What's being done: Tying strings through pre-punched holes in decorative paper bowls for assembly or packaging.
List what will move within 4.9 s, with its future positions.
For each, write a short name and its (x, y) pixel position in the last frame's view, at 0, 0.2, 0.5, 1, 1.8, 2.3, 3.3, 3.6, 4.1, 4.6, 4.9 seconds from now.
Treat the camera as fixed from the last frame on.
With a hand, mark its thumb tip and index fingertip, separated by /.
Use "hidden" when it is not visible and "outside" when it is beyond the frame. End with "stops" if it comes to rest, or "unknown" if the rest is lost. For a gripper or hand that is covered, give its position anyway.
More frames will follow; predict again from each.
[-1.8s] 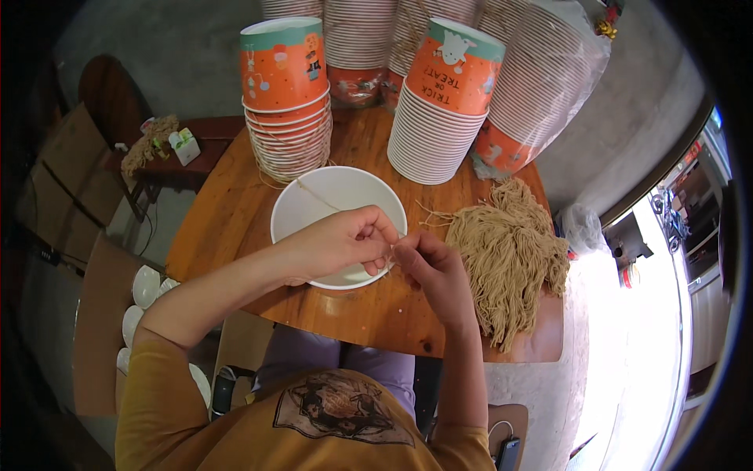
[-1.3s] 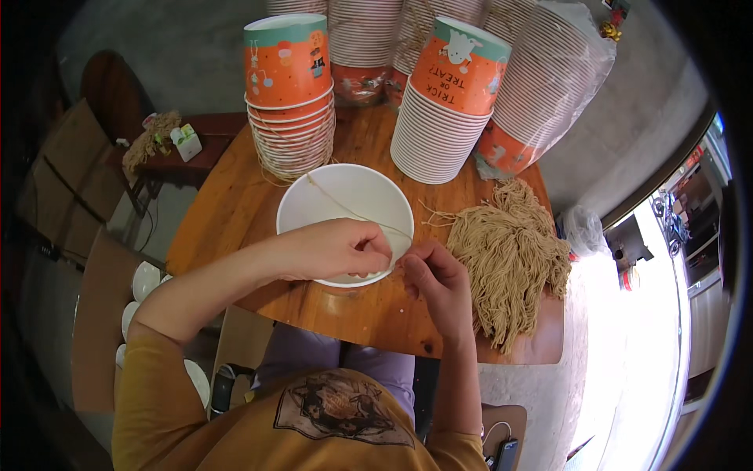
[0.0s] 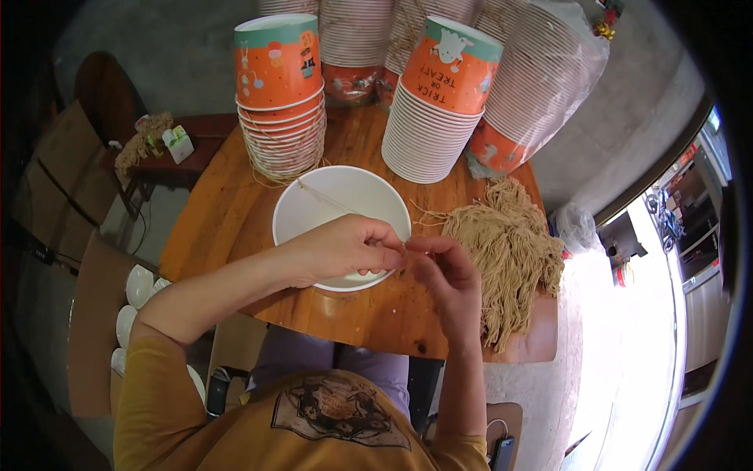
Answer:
left hand: (398, 262)/(398, 265) (400, 263)/(401, 263) (394, 257)/(403, 257) (388, 257)/(400, 251) (393, 280)/(406, 257) (390, 279)/(388, 261) (389, 269)/(389, 257) (384, 267)/(384, 255) (386, 263)/(385, 249) (388, 262)/(392, 243) (392, 263)/(393, 241)
right hand: (414, 258)/(414, 249) (410, 263)/(415, 257) (395, 271)/(406, 270) (404, 274)/(401, 262) (412, 274)/(410, 265) (408, 276)/(408, 270) (395, 273)/(407, 269) (395, 274)/(407, 270) (395, 275)/(405, 272) (403, 270)/(414, 265) (405, 276)/(414, 268)

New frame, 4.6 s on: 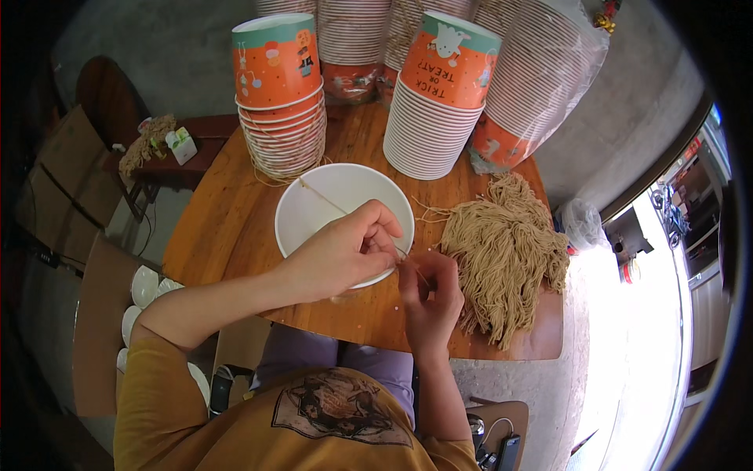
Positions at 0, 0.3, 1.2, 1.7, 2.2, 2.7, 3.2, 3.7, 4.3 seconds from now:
orange and teal paper bowl: (345, 224) (346, 223) (346, 223) (344, 224) (369, 225) (364, 223) (370, 232) (389, 235) (390, 233)
piece of tan twine: (344, 212) (347, 214) (352, 213) (350, 219) (408, 216) (358, 224) (399, 232) (387, 229) (388, 229)
left hand: (388, 259)/(393, 239) (393, 260)/(393, 237) (391, 261)/(392, 251) (394, 259)/(390, 255) (379, 238)/(379, 229) (398, 275)/(395, 260) (370, 306)/(369, 292) (363, 268)/(357, 260) (355, 297)/(357, 285)
right hand: (404, 266)/(416, 262) (406, 273)/(415, 264) (409, 267)/(414, 261) (400, 270)/(411, 260) (424, 271)/(432, 268) (412, 275)/(417, 272) (435, 288)/(441, 278) (389, 246)/(393, 243) (399, 232)/(402, 230)

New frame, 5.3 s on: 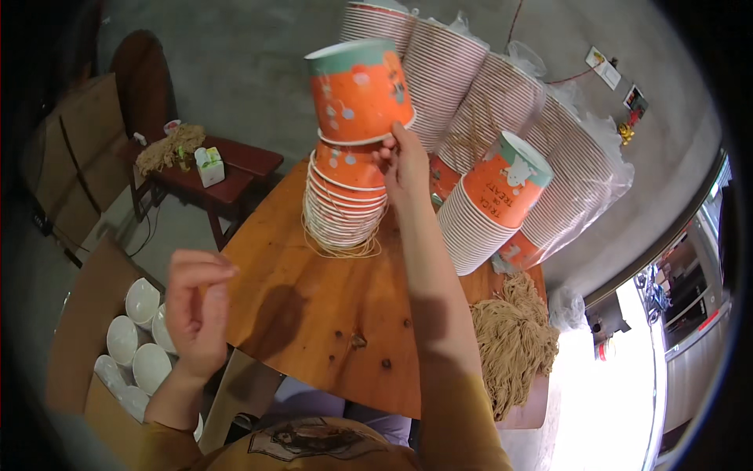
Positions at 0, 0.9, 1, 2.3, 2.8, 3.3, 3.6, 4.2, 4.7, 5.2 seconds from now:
orange and teal paper bowl: (360, 92) (360, 140) stops
orange and teal paper bowl: (508, 180) (496, 177) (498, 178) (523, 267) (419, 303) (424, 311) stops
piece of tan twine: hidden hidden hidden hidden hidden hidden hidden hidden (466, 379) (413, 388)
left hand: (217, 289)/(223, 280) (352, 303)/(358, 294) (365, 303)/(371, 290) (470, 286)/(475, 258) (374, 337)/(398, 332) (371, 348)/(400, 340) (394, 387)/(421, 382) (411, 404)/(430, 396) (437, 394)/(437, 397) (406, 399)/(401, 396)
right hand: (398, 122)/(395, 135) (478, 177)/(491, 163) (496, 174)/(509, 159) (524, 335)/(529, 332) (511, 355)/(507, 348) (499, 357)/(499, 354) (494, 359)/(495, 357) (497, 364)/(497, 361) (469, 380)/(470, 377) (417, 397)/(422, 386)

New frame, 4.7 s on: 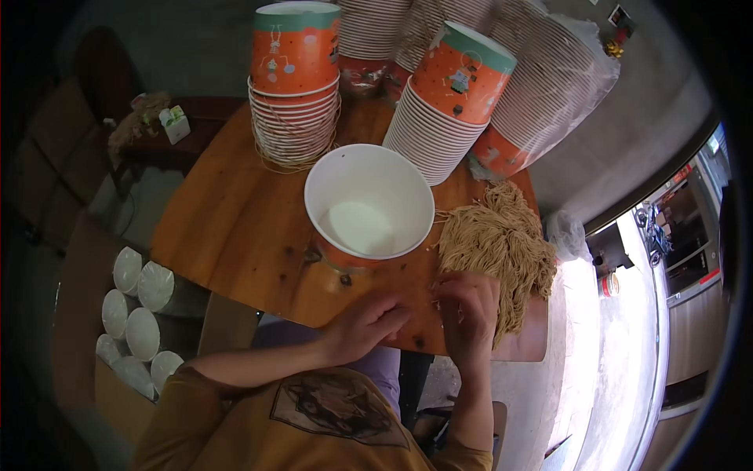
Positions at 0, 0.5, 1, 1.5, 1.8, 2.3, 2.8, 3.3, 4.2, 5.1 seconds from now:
orange and teal paper bowl: (369, 205) (369, 205) (369, 205) (369, 205) (369, 205) (367, 202) (368, 202) (363, 203) (363, 206) (315, 212)
piece of tan twine: (438, 294) (373, 308) (394, 283) (391, 288) (390, 287) (406, 258) (402, 251) (403, 248) (403, 229) (377, 205)
left hand: (405, 314)/(407, 319) (366, 322)/(363, 319) (379, 296)/(375, 284) (378, 294)/(385, 280) (371, 291)/(386, 284) (370, 260)/(379, 240) (374, 261)/(382, 241) (389, 242)/(395, 236) (397, 212)/(392, 208) (372, 214)/(371, 220)
right hand: (442, 296)/(442, 291) (377, 317)/(382, 303) (399, 290)/(404, 290) (394, 290)/(387, 290) (387, 294)/(383, 295) (400, 261)/(401, 266) (402, 251)/(399, 255) (399, 251)/(399, 256) (407, 240)/(410, 237) (385, 238)/(380, 245)

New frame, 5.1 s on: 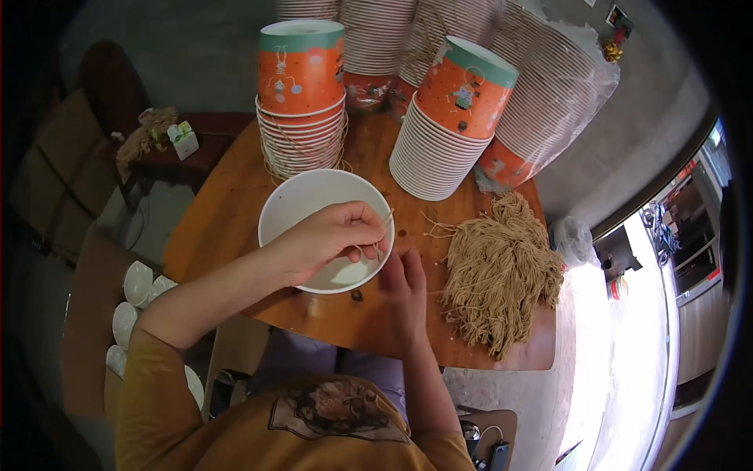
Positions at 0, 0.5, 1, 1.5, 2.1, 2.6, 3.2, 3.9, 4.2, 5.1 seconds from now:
orange and teal paper bowl: (326, 231) (343, 229) (344, 229) (348, 229) (346, 227) (345, 226) (349, 226) (349, 227) (354, 228) (357, 230)
piece of tan twine: (386, 224) (416, 249) (416, 252) (406, 254) (402, 252) (399, 255) (397, 254) (404, 252) (403, 255) (410, 262)
left hand: (381, 233)/(380, 238) (405, 256)/(402, 260) (413, 250)/(403, 260) (400, 262)/(409, 250) (389, 262)/(413, 234) (385, 261)/(389, 252) (387, 266)/(390, 253) (398, 261)/(403, 253) (403, 268)/(409, 259) (403, 259)/(407, 249)
right hand: (394, 254)/(389, 261) (423, 221)/(408, 229) (420, 253)/(422, 256) (437, 251)/(425, 254) (405, 259)/(415, 257) (409, 260)/(416, 258) (404, 259)/(411, 253) (409, 257)/(413, 255) (413, 260)/(418, 257) (416, 269)/(425, 265)

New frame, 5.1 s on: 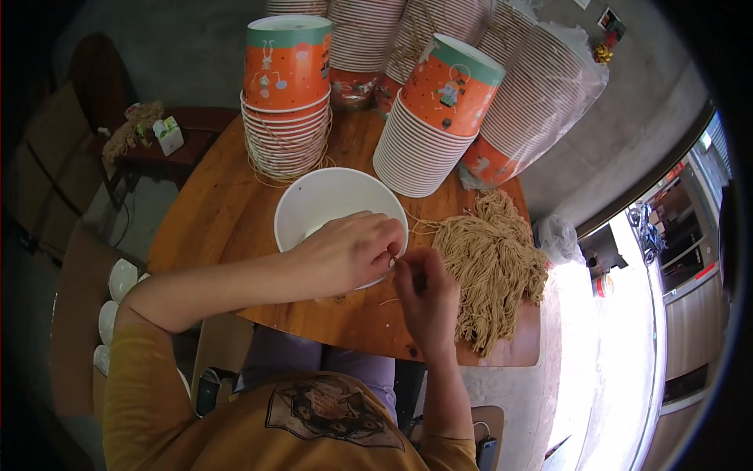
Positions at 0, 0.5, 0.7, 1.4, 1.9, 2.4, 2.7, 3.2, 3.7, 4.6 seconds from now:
piece of tan twine: (394, 260) (394, 264) (395, 267) (397, 269) (398, 269) (396, 268) (399, 278) (398, 274) stops
left hand: (387, 257)/(391, 247) (389, 260)/(393, 247) (389, 263)/(397, 242) (396, 262)/(397, 243) (398, 260)/(396, 246) (396, 261)/(395, 246) (397, 261)/(394, 248) (392, 269)/(397, 253) (376, 267)/(376, 264) (380, 268)/(384, 265)
right hand: (400, 267)/(409, 263) (398, 266)/(406, 263) (409, 261)/(409, 265) (406, 269)/(418, 264) (404, 272)/(408, 264) (405, 271)/(410, 266) (417, 265)/(409, 266) (406, 268)/(406, 268) (402, 275)/(405, 275) (389, 284)/(407, 268)

